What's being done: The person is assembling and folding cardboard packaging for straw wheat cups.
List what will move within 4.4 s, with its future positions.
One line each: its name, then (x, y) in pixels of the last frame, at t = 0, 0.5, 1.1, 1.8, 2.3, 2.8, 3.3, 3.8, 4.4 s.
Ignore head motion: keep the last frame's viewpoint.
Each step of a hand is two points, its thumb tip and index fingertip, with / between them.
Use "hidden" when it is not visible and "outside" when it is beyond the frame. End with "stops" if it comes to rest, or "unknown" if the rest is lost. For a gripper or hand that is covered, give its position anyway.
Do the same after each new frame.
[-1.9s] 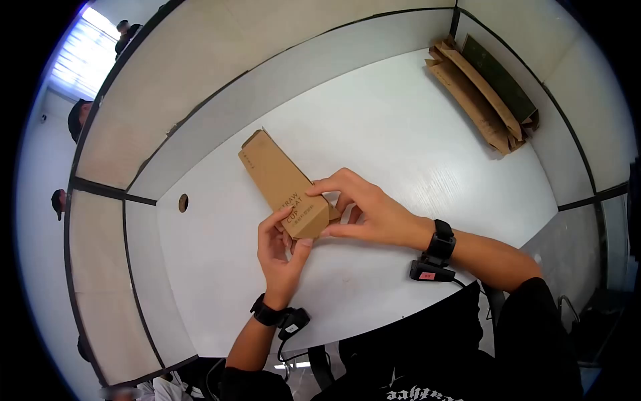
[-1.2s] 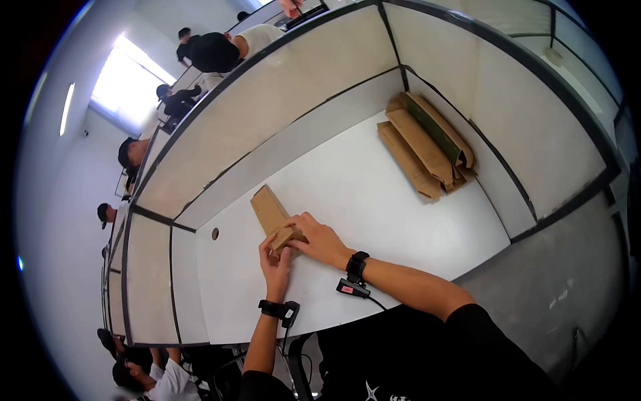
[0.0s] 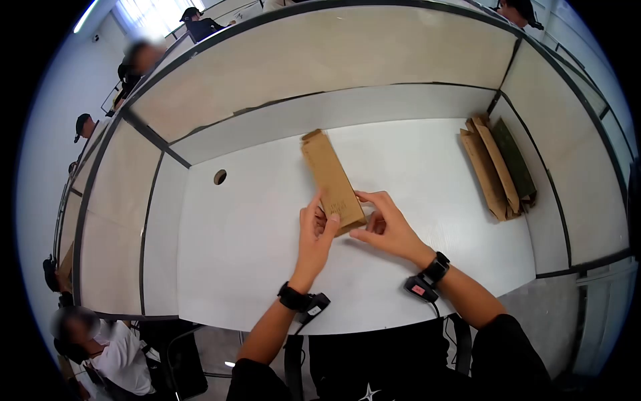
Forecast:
left hand: (335, 216)/(321, 190) (338, 204)/(323, 175) (349, 238)/(337, 196) (341, 235)/(342, 197) (338, 237)/(343, 196) (338, 230)/(345, 198) (338, 227)/(337, 203) (343, 228)/(346, 216) (338, 221)/(340, 215)
right hand: (354, 234)/(357, 192) (363, 230)/(359, 194) (366, 223)/(361, 193) stops

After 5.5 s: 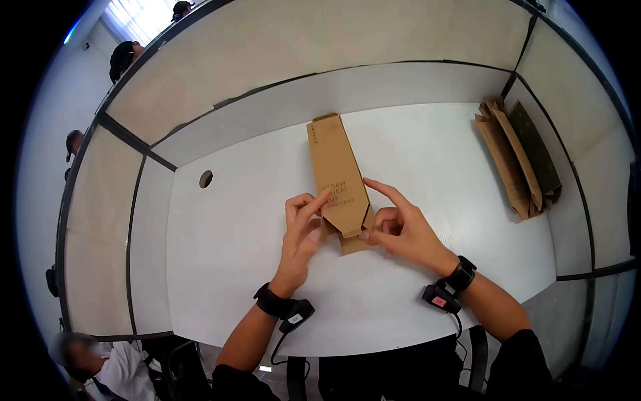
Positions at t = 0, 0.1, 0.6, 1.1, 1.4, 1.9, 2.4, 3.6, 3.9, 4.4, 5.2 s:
brown and green cardboard cup box: (338, 176) (339, 178) (339, 178) (331, 181) (335, 180) (342, 177) (345, 191) (345, 181) stops
left hand: (319, 231)/(325, 191) (334, 230)/(331, 198) (346, 240)/(327, 190) (330, 233)/(313, 201) (338, 233)/(329, 202) (325, 224)/(329, 210) (331, 237)/(340, 220) (334, 233)/(334, 215) (317, 228)/(325, 203) (338, 238)/(324, 193) (334, 227)/(323, 195)

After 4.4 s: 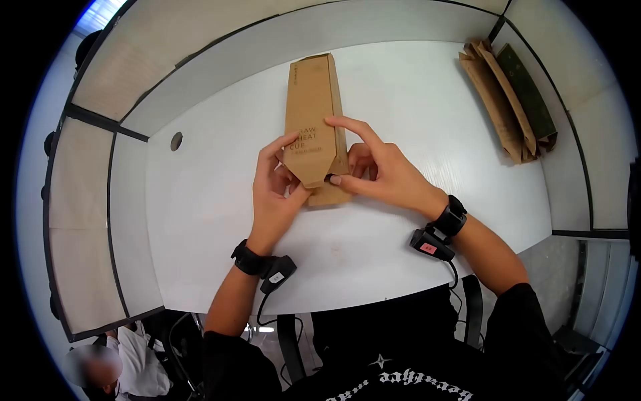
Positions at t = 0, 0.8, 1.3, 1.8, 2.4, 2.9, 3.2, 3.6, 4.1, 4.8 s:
left hand: (312, 181)/(293, 133) (305, 167)/(290, 135) (301, 173)/(290, 135) (306, 168)/(289, 136) (315, 177)/(296, 135) (298, 177)/(290, 138) (304, 174)/(290, 136) (306, 176)/(291, 142) (299, 183)/(296, 135) (309, 178)/(294, 137)
right hand: (340, 182)/(331, 117) (340, 182)/(330, 118) (341, 180)/(331, 118) (339, 199)/(328, 119) (345, 186)/(330, 118) (341, 191)/(330, 118) (336, 196)/(329, 119) (339, 183)/(329, 127) (342, 168)/(339, 123) (335, 205)/(330, 121)

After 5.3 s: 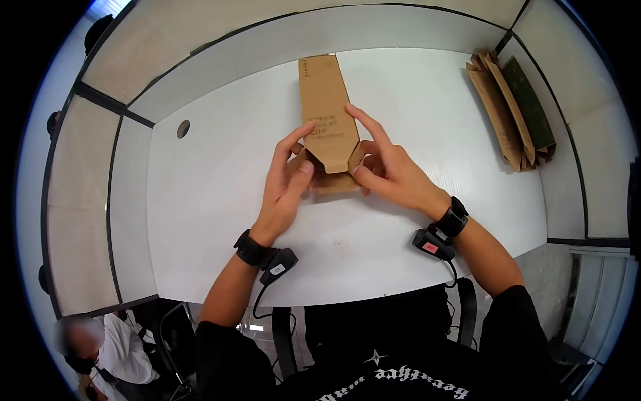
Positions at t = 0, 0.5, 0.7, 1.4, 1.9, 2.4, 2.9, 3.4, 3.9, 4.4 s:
brown and green cardboard cup box: (327, 116) (325, 114) (322, 116) (329, 116) (320, 117) (320, 118) (324, 115) (325, 112) (312, 122) (326, 85)
left hand: (310, 167)/(310, 129) (331, 183)/(311, 131) (320, 171)/(302, 134) (318, 167)/(311, 133) (332, 179)/(320, 149) (321, 174)/(317, 148) (319, 171)/(315, 147) (312, 158)/(307, 128) (326, 176)/(335, 147) (272, 138)/(269, 118)
right hand: (356, 172)/(351, 110) (364, 161)/(350, 110) (353, 174)/(346, 115) (354, 164)/(350, 117) (348, 172)/(343, 122) (348, 178)/(342, 124) (347, 181)/(342, 125) (348, 177)/(344, 120) (355, 146)/(351, 128) (371, 140)/(373, 107)

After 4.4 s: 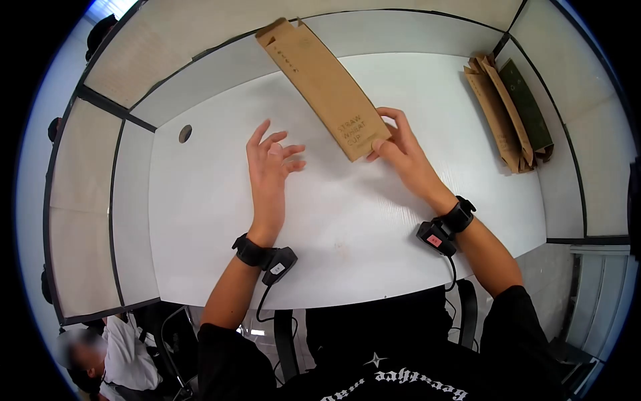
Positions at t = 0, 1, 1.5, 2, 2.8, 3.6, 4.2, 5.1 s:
brown and green cardboard cup box: (325, 90) (364, 175) (366, 210) (366, 216) (367, 225) (363, 209) (360, 195) (362, 212)
left hand: (273, 142)/(270, 122) (329, 173)/(323, 137) (305, 155)/(315, 134) (306, 161)/(326, 150) (314, 160)/(337, 144) (317, 166)/(316, 125) (318, 159)/(310, 124) (319, 168)/(329, 135)
right hand: (370, 144)/(371, 111) (368, 141)/(365, 108) (355, 159)/(345, 148) (350, 167)/(342, 149) (347, 176)/(340, 157) (357, 150)/(347, 135) (357, 146)/(347, 119) (350, 167)/(352, 122)

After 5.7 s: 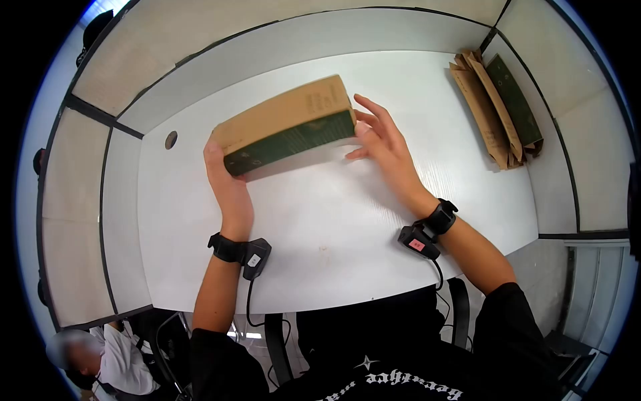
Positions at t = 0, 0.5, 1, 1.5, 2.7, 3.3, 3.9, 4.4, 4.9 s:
brown and green cardboard cup box: (285, 125) (286, 123) (295, 124) (318, 124) (324, 123) (324, 123) (327, 123) stops
left hand: (209, 146)/(226, 130) (219, 142)/(237, 127) (234, 140)/(228, 118) (268, 148)/(241, 117) (246, 143)/(258, 128) (241, 145)/(257, 127) (249, 143)/(255, 122) (261, 150)/(263, 124) (259, 148)/(267, 129)
right hand: (363, 122)/(356, 98) (344, 145)/(346, 101) (352, 132)/(361, 95) (368, 115)/(386, 90) (377, 108)/(382, 96) (377, 109)/(383, 97) (381, 108)/(378, 100) stops

